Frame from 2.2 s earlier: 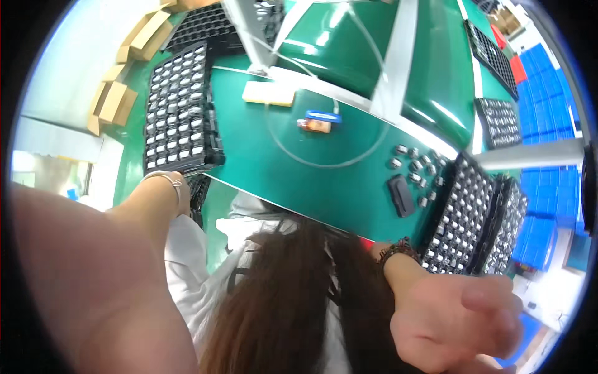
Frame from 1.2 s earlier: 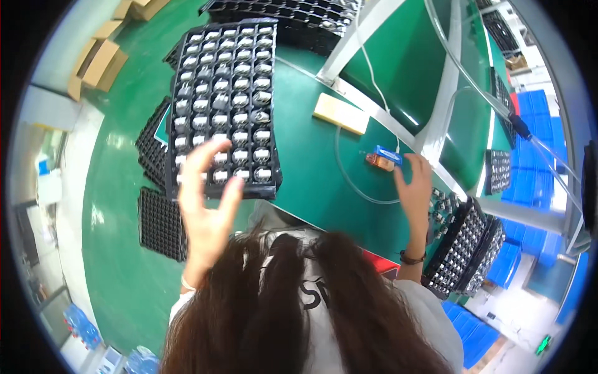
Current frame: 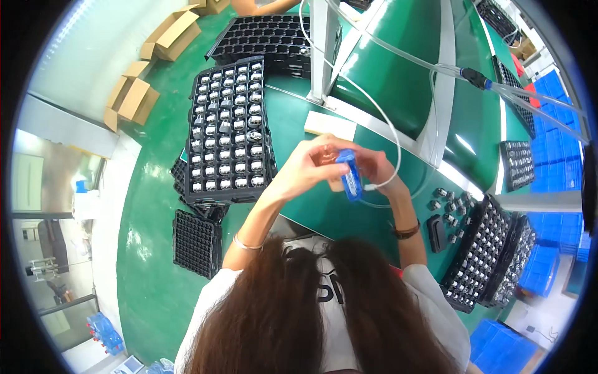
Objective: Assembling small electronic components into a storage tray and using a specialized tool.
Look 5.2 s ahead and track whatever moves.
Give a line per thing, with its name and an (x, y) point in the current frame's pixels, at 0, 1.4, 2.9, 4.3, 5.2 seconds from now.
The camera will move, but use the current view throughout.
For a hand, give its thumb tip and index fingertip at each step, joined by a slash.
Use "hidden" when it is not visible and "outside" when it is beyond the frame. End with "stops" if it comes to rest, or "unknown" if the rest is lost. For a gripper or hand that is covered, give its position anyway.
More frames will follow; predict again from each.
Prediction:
blue and orange corded test tool: (344, 170) (379, 140) (356, 127) (342, 121) (391, 87)
small silver motor component: (257, 180) (255, 168) (332, 130) hidden hidden
small silver motor component: (241, 182) (241, 182) (241, 182) (241, 182) (298, 191)
left hand: (346, 167)/(352, 144) (249, 162)/(255, 163) (317, 149)/(311, 129) (242, 188)/(240, 183) (296, 188)/(307, 179)
right hand: (354, 158)/(347, 155) (387, 118)/(370, 112) (352, 114)/(351, 112) (358, 134)/(360, 113) (388, 75)/(390, 75)

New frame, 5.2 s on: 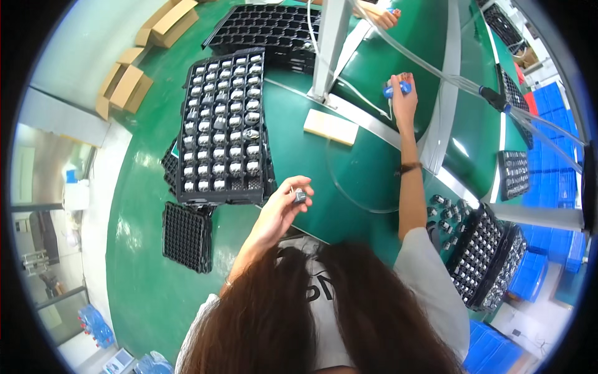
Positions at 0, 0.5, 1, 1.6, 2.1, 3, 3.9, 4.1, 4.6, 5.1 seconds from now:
blue and orange corded test tool: (396, 88) (407, 78) (360, 132) (349, 148) (345, 124) (351, 109) (370, 125) (350, 143) (343, 118) (339, 119)
small silver motor component: (299, 195) (313, 169) (327, 147) (326, 157) hidden hidden (395, 77) stops
small silver motor component: (252, 166) (252, 166) (252, 166) (252, 166) (251, 164) (250, 158) (331, 144) (331, 146) hidden hidden
left hand: (296, 191)/(307, 181) (308, 169)/(317, 162) (325, 151)/(328, 141) (327, 159)/(329, 149) (266, 170)/(263, 161) (243, 163)/(243, 160) (326, 146)/(330, 139) (327, 149)/(330, 142) (265, 170)/(264, 155) (230, 168)/(231, 163)
right hand: (395, 77)/(397, 77) (402, 71)/(410, 71) (362, 118)/(356, 117) (344, 141)/(338, 138) (333, 122)/(341, 117) (338, 109)/(349, 100) (368, 112)/(360, 111) (345, 135)/(338, 132) (331, 117)/(338, 117) (337, 141)/(356, 114)

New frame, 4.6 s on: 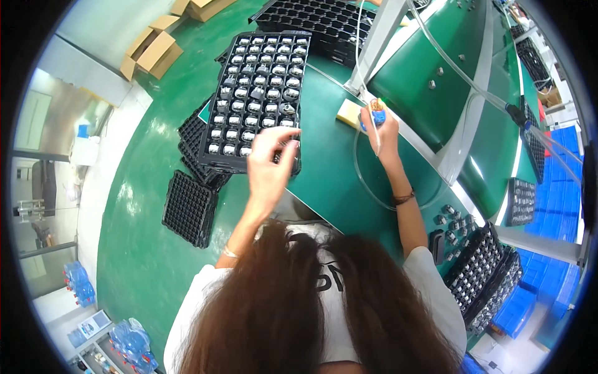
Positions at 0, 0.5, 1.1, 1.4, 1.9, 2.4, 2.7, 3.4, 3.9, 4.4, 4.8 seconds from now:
blue and orange corded test tool: (375, 113) (370, 114) (436, 91) (439, 91) (377, 136) (380, 116) (377, 112) (407, 95) (438, 95) (375, 138) (368, 137)
small silver motor component: (265, 136) (266, 133) (335, 145) (345, 139) (356, 135) hidden hidden hidden hidden (437, 79) (437, 79)
small silver motor component: (287, 123) (287, 123) (287, 123) (287, 123) (287, 123) (287, 124) (287, 124) (325, 142) (338, 138) (355, 138) (349, 135)
left hand: (295, 145)/(297, 130) (259, 138)/(260, 133) (323, 142)/(330, 136) (337, 140)/(341, 133) (351, 138)/(355, 131) (309, 136)/(306, 117) (284, 129)/(284, 120) (314, 133)/(326, 133) (334, 139)/(338, 129) (350, 141)/(352, 132) (341, 142)/(339, 128)
right hand: (363, 110)/(370, 112) (365, 134)/(387, 112) (426, 85)/(435, 84) (433, 85)/(439, 85) (377, 125)/(368, 123) (370, 109)/(374, 108) (362, 117)/(376, 107) (395, 90)/(402, 90) (431, 87)/(438, 89) (371, 130)/(365, 125) (363, 127)/(360, 124)

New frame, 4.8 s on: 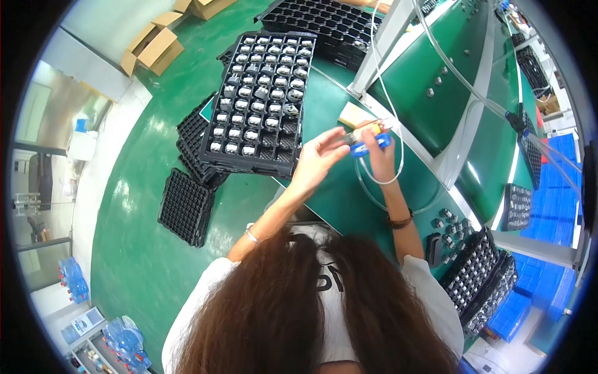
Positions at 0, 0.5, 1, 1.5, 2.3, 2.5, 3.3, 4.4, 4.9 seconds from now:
blue and orange corded test tool: (370, 140) (378, 116) (375, 116) (434, 99) (380, 142) (375, 145) (377, 120) (432, 98) (436, 103)
small silver motor component: (351, 137) hidden hidden hidden (436, 91) stops
small silver motor component: (291, 109) (292, 110) (323, 120) (357, 148) (362, 139) (359, 141) hidden hidden (437, 92)
small silver motor component: (271, 122) (271, 122) (271, 122) (271, 122) (271, 122) (271, 122) (270, 125) (344, 149) (355, 143)
left hand: (344, 144)/(342, 131) (289, 114)/(288, 101) (313, 120)/(318, 111) (346, 144)/(354, 141) (356, 141)/(358, 136) (353, 143)/(355, 137) (270, 128)/(270, 120) (337, 144)/(343, 141) (348, 141)/(355, 137)
right hand: (366, 131)/(362, 127) (363, 125)/(387, 110) (361, 118)/(375, 110) (428, 92)/(436, 93) (376, 137)/(373, 128) (370, 141)/(368, 132) (366, 127)/(382, 117) (423, 93)/(432, 94) (431, 97)/(436, 96)

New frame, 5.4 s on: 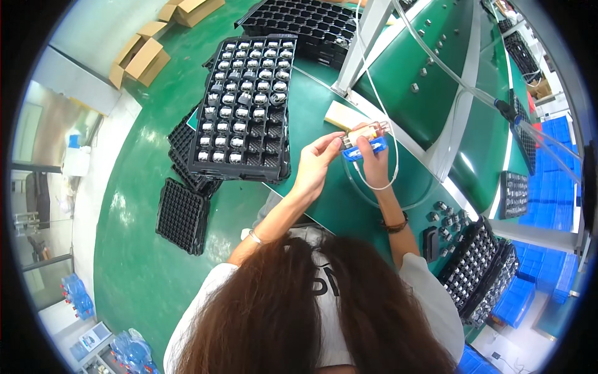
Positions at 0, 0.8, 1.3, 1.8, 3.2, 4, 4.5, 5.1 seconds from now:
blue and orange corded test tool: (364, 144) (367, 114) (361, 114) (422, 88) (364, 119) (360, 115) (421, 92) (370, 140)
small silver motor component: (347, 141) hidden hidden hidden (423, 74) stops
small silver motor component: hidden (252, 126) (265, 110) (341, 149) hidden hidden hidden (414, 86)
small silver motor component: (235, 158) (235, 158) (235, 158) (235, 158) hidden (239, 147) (324, 168) (341, 149)
left hand: (339, 141)/(344, 134) (253, 129)/(251, 117) (258, 111)/(258, 111) (326, 148)/(335, 142) (283, 144)/(279, 129) (231, 141)/(234, 142) (315, 157)/(330, 163) (339, 153)/(331, 130)
right hand: (358, 139)/(357, 130) (351, 118)/(367, 109) (361, 134)/(380, 114) (409, 84)/(418, 83) (355, 113)/(360, 111) (344, 119)/(359, 109) (413, 86)/(421, 87) (370, 128)/(365, 126)

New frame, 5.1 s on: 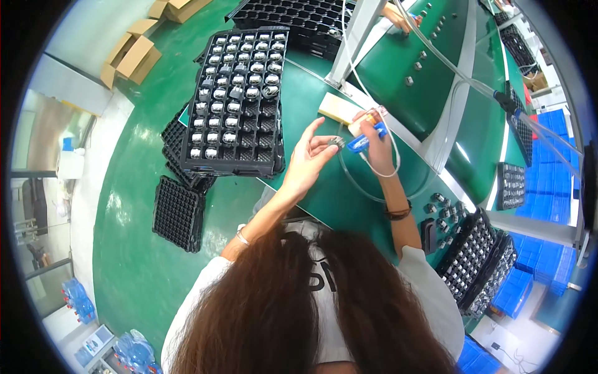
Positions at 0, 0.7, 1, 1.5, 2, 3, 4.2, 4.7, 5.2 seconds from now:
blue and orange corded test tool: (366, 133) (355, 141) (350, 142) (365, 108) (359, 108) (407, 95) (365, 106) (359, 108) (358, 108)
small silver motor component: (336, 142) (336, 146) (331, 144) hidden hidden (417, 73) stops
small silver motor component: (229, 137) (229, 137) (229, 137) (232, 136) (236, 131) (334, 132) hidden hidden hidden
small silver motor component: (231, 122) (231, 122) (231, 122) (231, 122) (231, 122) (231, 122) (231, 122) (243, 123) (321, 156)
left hand: (335, 146)/(326, 123) (333, 150)/(321, 123) (330, 150)/(314, 122) (229, 142)/(226, 131) (234, 132)/(237, 127) (330, 135)/(333, 127) (237, 126)/(235, 119) (232, 116)/(239, 117) (310, 151)/(319, 146)
right hand: (366, 121)/(361, 118) (347, 139)/(344, 132) (344, 134)/(342, 129) (348, 110)/(365, 101) (357, 123)/(376, 107) (407, 85)/(403, 86) (351, 105)/(363, 100) (359, 133)/(377, 114) (346, 113)/(358, 102)

